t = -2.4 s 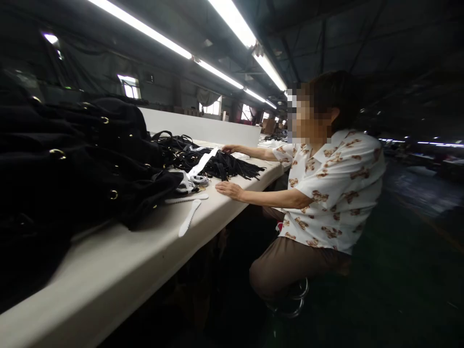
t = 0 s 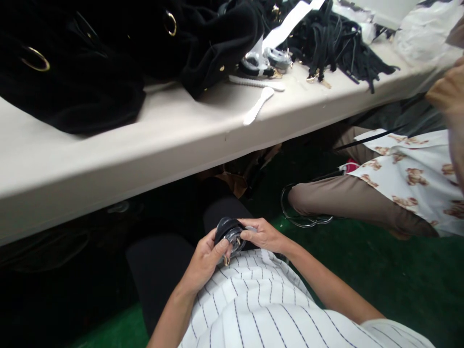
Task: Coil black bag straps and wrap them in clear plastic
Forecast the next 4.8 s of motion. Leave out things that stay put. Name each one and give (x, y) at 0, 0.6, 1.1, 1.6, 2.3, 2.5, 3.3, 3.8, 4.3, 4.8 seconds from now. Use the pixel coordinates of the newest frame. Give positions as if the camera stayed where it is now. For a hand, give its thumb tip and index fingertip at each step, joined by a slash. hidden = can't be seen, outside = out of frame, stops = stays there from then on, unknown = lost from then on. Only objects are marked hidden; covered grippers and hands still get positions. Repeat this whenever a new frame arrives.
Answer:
coiled black strap in clear plastic: (230, 236) (226, 250) (224, 254) (225, 260) (222, 259) (221, 260) (225, 266) (228, 272) stops
white serrated plastic tie: (251, 229) (249, 243) (243, 247) (242, 253) (241, 251) (241, 249) (247, 246) (248, 258) (250, 254) (250, 255)
left hand: (228, 238)/(234, 233) (232, 252)/(230, 244) (232, 258)/(228, 242) (229, 260)/(225, 262) (218, 251)/(220, 263) (217, 253)/(223, 267) (215, 259)/(226, 274) (219, 265)/(230, 288) (219, 258)/(226, 282) (222, 260)/(225, 288)
right hand: (241, 235)/(227, 224) (235, 250)/(228, 236) (232, 251)/(223, 239) (230, 257)/(226, 256) (224, 268)/(221, 250) (225, 256)/(219, 251) (238, 276)/(224, 250) (233, 277)/(229, 259) (235, 286)/(227, 257) (236, 285)/(224, 257)

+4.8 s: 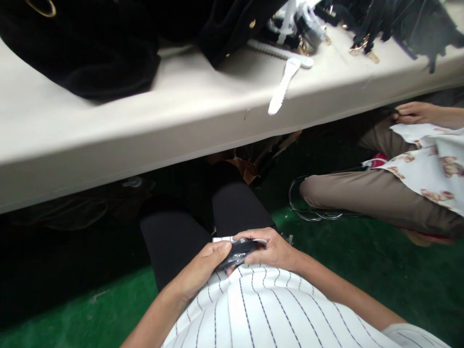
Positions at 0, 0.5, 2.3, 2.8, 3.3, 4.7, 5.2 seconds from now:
coiled black strap in clear plastic: (239, 252) (237, 254) hidden (234, 200) (233, 214) (234, 223) (234, 235)
white serrated plastic tie: (260, 241) (258, 241) hidden (240, 234) (241, 246) (247, 249) (255, 242)

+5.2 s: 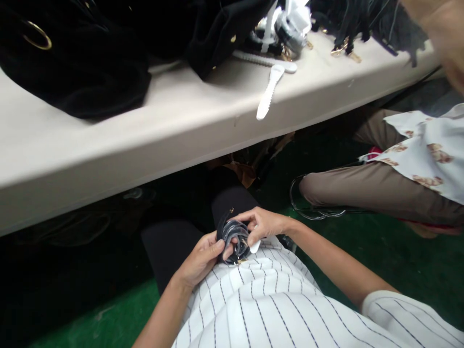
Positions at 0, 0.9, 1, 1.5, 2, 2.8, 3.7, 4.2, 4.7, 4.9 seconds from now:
coiled black strap in clear plastic: (233, 241) (231, 241) (231, 241) (231, 243) (229, 238) (230, 230) (233, 229) (232, 229) (236, 235) (236, 234)
white serrated plastic tie: (254, 246) (244, 259) (244, 258) (253, 252) (249, 240) (248, 256) (251, 243) (244, 251) (251, 255) (250, 254)
left hand: (225, 240)/(235, 242) (233, 249)/(234, 230) (233, 249)/(234, 228) (231, 248)/(237, 254) (228, 244)/(233, 250) (231, 231)/(234, 226) (236, 228)/(243, 228) (235, 230)/(243, 226) (235, 240)/(242, 234) (235, 240)/(241, 235)
right hand: (246, 247)/(229, 225) (232, 254)/(227, 237) (231, 251)/(230, 240) (240, 247)/(232, 246) (236, 234)/(235, 238) (239, 246)/(236, 217) (240, 244)/(239, 242) (239, 236)/(233, 235) (245, 241)/(237, 239) (243, 240)/(238, 239)

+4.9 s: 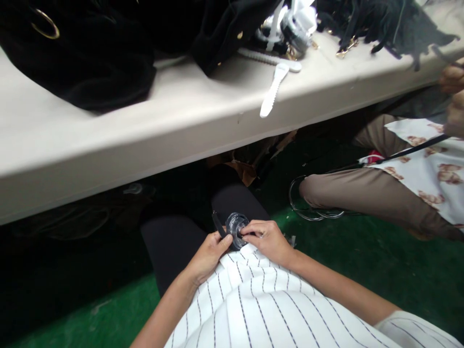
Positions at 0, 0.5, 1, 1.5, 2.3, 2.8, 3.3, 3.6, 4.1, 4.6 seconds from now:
coiled black strap in clear plastic: (236, 230) (234, 231) (236, 231) (235, 230) (237, 230) (242, 237) (242, 239) (244, 237) (246, 236) (246, 232)
white serrated plastic tie: (249, 249) (250, 249) (254, 243) (256, 240) (258, 238) (257, 233) (255, 246) (256, 248) (256, 250) (256, 246)
left hand: (235, 235)/(240, 231) (231, 234)/(237, 232) (232, 234)/(238, 231) (234, 235)/(239, 234) (240, 241)/(241, 233) (242, 257)/(244, 254) (246, 258)/(241, 241) (244, 248)/(240, 235) (242, 245)/(247, 232) (240, 240)/(241, 224)
right hand: (242, 236)/(238, 235) (239, 238)/(235, 230) (242, 239)/(243, 239) (242, 237)/(240, 239) (244, 238)/(250, 240) (246, 249)/(236, 223) (246, 244)/(239, 231) (249, 248)/(245, 236) (245, 246)/(238, 236) (245, 238)/(242, 233)

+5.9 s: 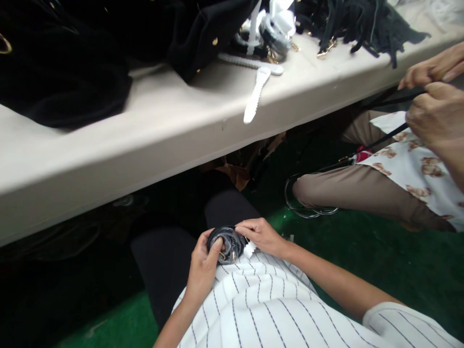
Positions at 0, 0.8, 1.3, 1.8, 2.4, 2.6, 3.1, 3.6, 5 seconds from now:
coiled black strap in clear plastic: (226, 246) (210, 232) (213, 205) (230, 235) (234, 245) (234, 245) (232, 243) (233, 248) (210, 225)
white serrated plastic tie: (249, 249) hidden hidden hidden hidden hidden hidden hidden (253, 217)
left hand: (220, 236)/(218, 232) (206, 224)/(201, 221) unknown
right hand: (236, 229)/(234, 237) (225, 225)/(229, 241) (211, 216)/(213, 193) (234, 230)/(221, 212) (239, 248)/(226, 228) (238, 247)/(225, 228) (236, 243)/(226, 224) (236, 250)/(223, 231) (255, 196)/(246, 207)

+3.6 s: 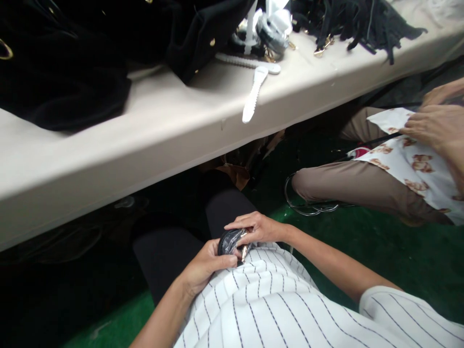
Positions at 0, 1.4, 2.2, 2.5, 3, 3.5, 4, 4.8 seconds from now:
coiled black strap in clear plastic: (234, 246) (212, 224) (219, 226) (221, 227) (233, 232) (235, 231) (231, 224) (240, 224)
white serrated plastic tie: hidden (254, 215) (242, 231) (240, 236) (237, 233) (234, 230) (228, 223) (241, 221)
left hand: (239, 262)/(240, 254) (212, 227)/(221, 232) (227, 237)/(230, 246) (231, 241)/(230, 240) (241, 248)/(241, 242) (244, 248)/(244, 236) (236, 236)/(237, 227) (245, 238)/(247, 224)
right hand: (238, 247)/(224, 229) (255, 195)/(246, 205) (250, 235)/(252, 238) (241, 232)/(244, 236) (247, 240)/(245, 240) (238, 230)/(243, 235) (237, 224)/(241, 229) (243, 225)/(243, 230)

